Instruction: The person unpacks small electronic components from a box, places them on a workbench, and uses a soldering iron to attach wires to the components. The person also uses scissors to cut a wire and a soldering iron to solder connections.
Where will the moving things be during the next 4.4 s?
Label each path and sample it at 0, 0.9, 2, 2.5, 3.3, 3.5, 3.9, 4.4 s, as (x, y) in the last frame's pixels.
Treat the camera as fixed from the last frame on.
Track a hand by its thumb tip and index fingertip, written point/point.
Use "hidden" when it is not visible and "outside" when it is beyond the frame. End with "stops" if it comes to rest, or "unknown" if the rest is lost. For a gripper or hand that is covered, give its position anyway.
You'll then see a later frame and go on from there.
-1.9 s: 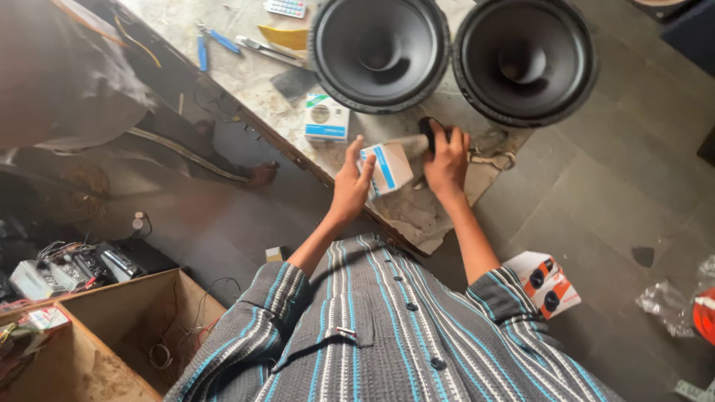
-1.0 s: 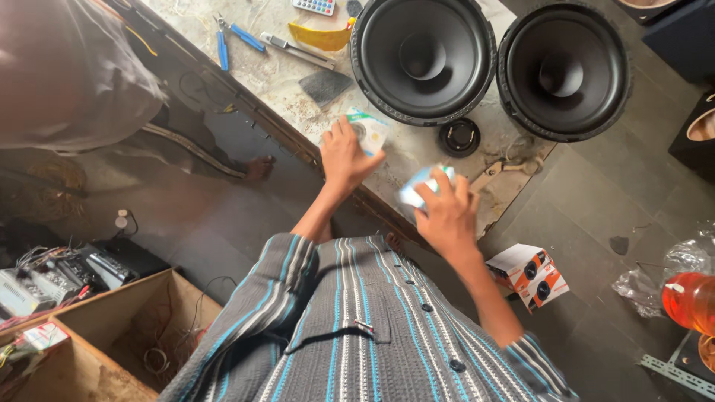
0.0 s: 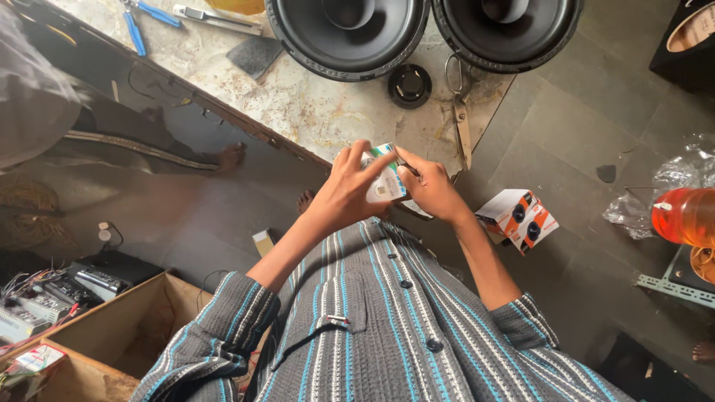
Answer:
white and blue small carton: (383, 175) (394, 193) (469, 187) (439, 152) (438, 144) (445, 135) (430, 155) (426, 175)
left hand: (386, 206)/(392, 154) (399, 226)/(402, 187) (483, 202)/(464, 141) (475, 149)/(447, 99) (458, 144)/(430, 95) (433, 125)/(411, 97) (402, 139)/(399, 122) (400, 157)/(407, 144)
right hand: (401, 170)/(399, 147) (413, 184)/(406, 166) (448, 219)/(455, 192) (424, 213)/(433, 192) (466, 142)/(439, 130) (458, 134)/(434, 122) (425, 153)/(421, 136) (520, 134)/(522, 135)

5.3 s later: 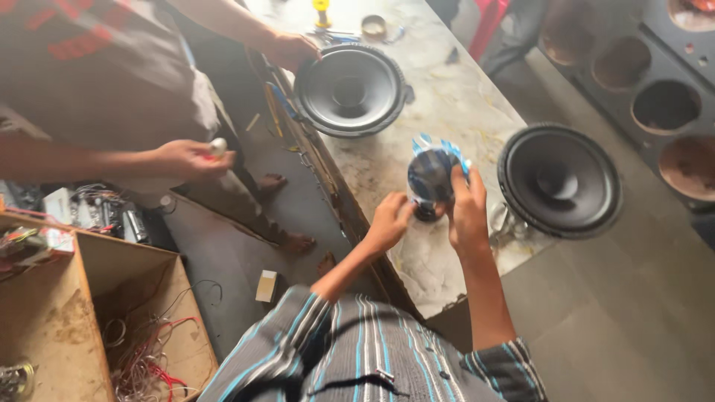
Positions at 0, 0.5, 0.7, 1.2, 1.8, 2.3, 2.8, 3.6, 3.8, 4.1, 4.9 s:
small round black tweeter: (426, 210) (426, 210) (426, 210) (426, 210) (426, 210) (426, 210) (426, 210) (426, 210) (426, 210) (426, 210) (282, 141)
small round black tweeter: (431, 175) (400, 192) (391, 203) (375, 207) (389, 214) (442, 230) (467, 239) (477, 245) (477, 248) (472, 244) (370, 175)
clear and blue plastic wrapper: (438, 156) (399, 176) (384, 191) (360, 186) (377, 184) (447, 205) (427, 153) (407, 176) (354, 195) (315, 219) (315, 219)
left hand: (409, 203)/(411, 193) (379, 199)/(387, 195) (362, 193)/(363, 206) (343, 168)/(343, 174) (388, 186)/(376, 172) (442, 183)/(438, 200) (422, 124)/(427, 142) (427, 212)/(433, 189) (391, 229)/(384, 211) (441, 212)/(429, 184) (301, 160)/(290, 128)
right hand: (457, 166)/(450, 169) (427, 174)/(414, 172) (420, 189)/(416, 189) (385, 196)/(364, 191) (394, 203)/(385, 189) (461, 227)/(471, 212) (476, 237)/(493, 225) (486, 246)/(503, 237) (486, 248)/(501, 239) (479, 245)/(495, 236) (368, 171)/(376, 158)

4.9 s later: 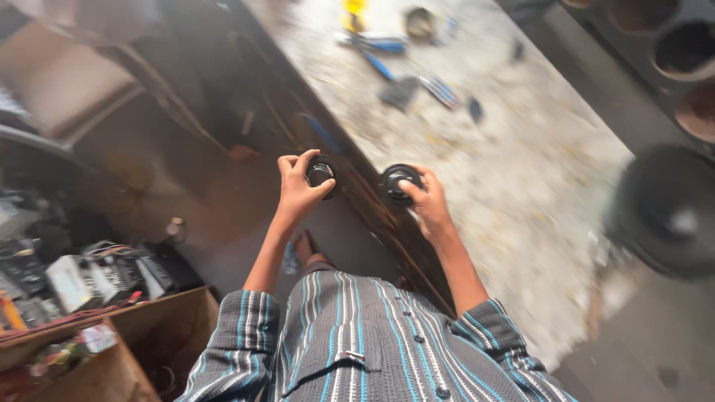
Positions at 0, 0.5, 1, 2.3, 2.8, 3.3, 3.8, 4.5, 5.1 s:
small round black tweeter: (321, 176) (281, 54) (284, 16) stops
small round black tweeter: (401, 184) (361, 87) (331, 64) (328, 55) stops
small component with wire leads: hidden hidden hidden hidden hidden hidden hidden (205, 28) (322, 73)
left hand: (331, 183)/(315, 152) (283, 65)/(278, 32) (281, 29)/outside (231, 109)/(235, 111) (202, 123)/(208, 127) (174, 135)/(182, 141) (175, 135)/(182, 141) (140, 93)/(147, 97) (219, 38)/(221, 37)
right hand: (403, 184)/(407, 168) (374, 90)/(390, 81) (349, 74)/(364, 63) (208, 58)/(209, 49) (218, 54)/(219, 55) (236, 49)/(239, 56) (231, 39)/(235, 48) (204, 27)/(204, 30) (321, 78)/(321, 78)

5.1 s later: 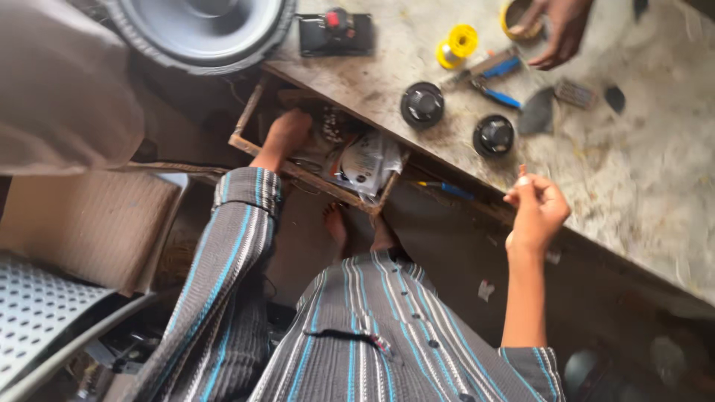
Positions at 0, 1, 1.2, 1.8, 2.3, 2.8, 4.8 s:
small component with wire leads: (522, 171) (531, 154) (529, 154) hidden hidden hidden hidden
left hand: (301, 132)/(300, 129) (314, 138)/(308, 136) (316, 140)/(310, 134) (317, 139)/(313, 133) (293, 163)/(276, 165) (299, 150)/(293, 152) (261, 121)/(254, 116)
right hand: (524, 177)/(521, 177) (536, 160)/(534, 162) (533, 161)/(532, 163) (489, 118)/(503, 101) (484, 121)/(481, 113) (550, 214)/(552, 210) (660, 181)/(667, 182)

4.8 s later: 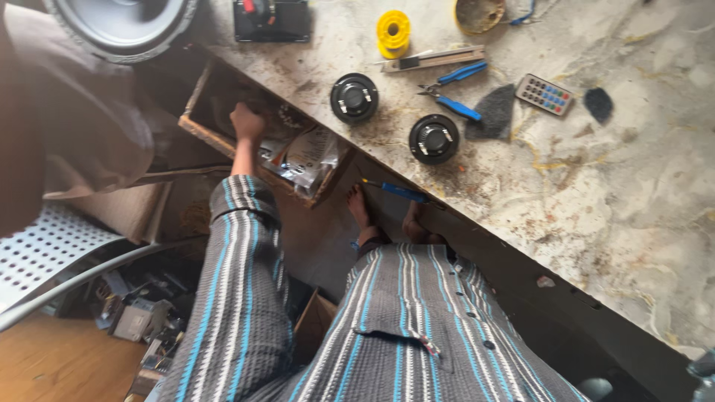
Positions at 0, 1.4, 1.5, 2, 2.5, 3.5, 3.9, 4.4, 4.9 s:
large metal scissors: hidden (667, 285) (661, 296) (602, 232) (645, 268) (655, 335) (644, 346) (638, 348) (623, 335)
small component with wire leads: hidden hidden hidden (314, 114) (440, 211) (574, 241) (574, 255) (570, 258) (578, 257)
left hand: (261, 107)/(256, 101) (283, 106)/(273, 97) (279, 112)/(264, 102) (302, 115)/(295, 99) (432, 212)/(430, 197) (572, 233)/(566, 233) (572, 246)/(571, 244) (569, 256)/(567, 249) (575, 259)/(570, 251)
right hand: (688, 209)/(697, 211) (643, 281)/(627, 265) (633, 296)/(620, 279) (596, 239)/(600, 223) (618, 255)/(619, 239) (568, 338)/(549, 298) (584, 350)/(528, 290) (574, 349)/(523, 301) (544, 325)/(518, 309)

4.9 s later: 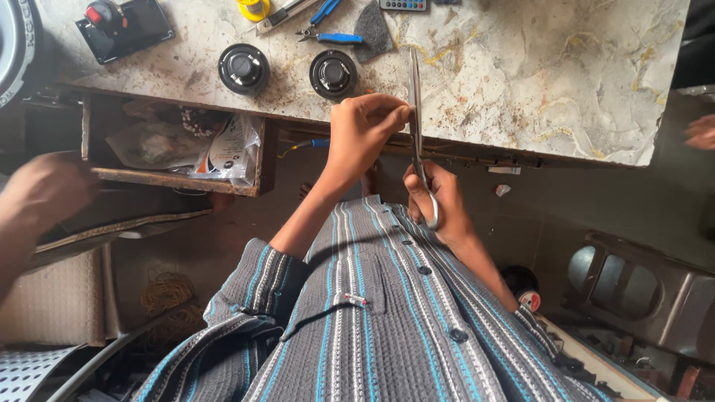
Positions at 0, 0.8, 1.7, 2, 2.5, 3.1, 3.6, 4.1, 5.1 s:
large metal scissors: (417, 136) (416, 135) (488, 145) (466, 145) (423, 132) (408, 125) (407, 127) (431, 115) (506, 82)
small component with wire leads: hidden hidden hidden hidden (406, 93) (396, 102) (393, 101) (386, 97) (395, 115)
left hand: (406, 112)/(405, 109) (398, 107)/(400, 106) (379, 116)/(383, 100) (354, 107)/(353, 101) (405, 100)/(398, 100) (390, 95)/(391, 96) (387, 95)/(388, 93) (380, 97)/(381, 91) (390, 115)/(394, 116)
right hand: (413, 183)/(408, 188) (414, 176)/(412, 183) (490, 162)/(465, 174) (468, 159)/(450, 174) (426, 162)/(417, 173) (415, 161)/(410, 174) (400, 167)/(412, 174) (425, 143)/(429, 153) (401, 117)/(403, 107)

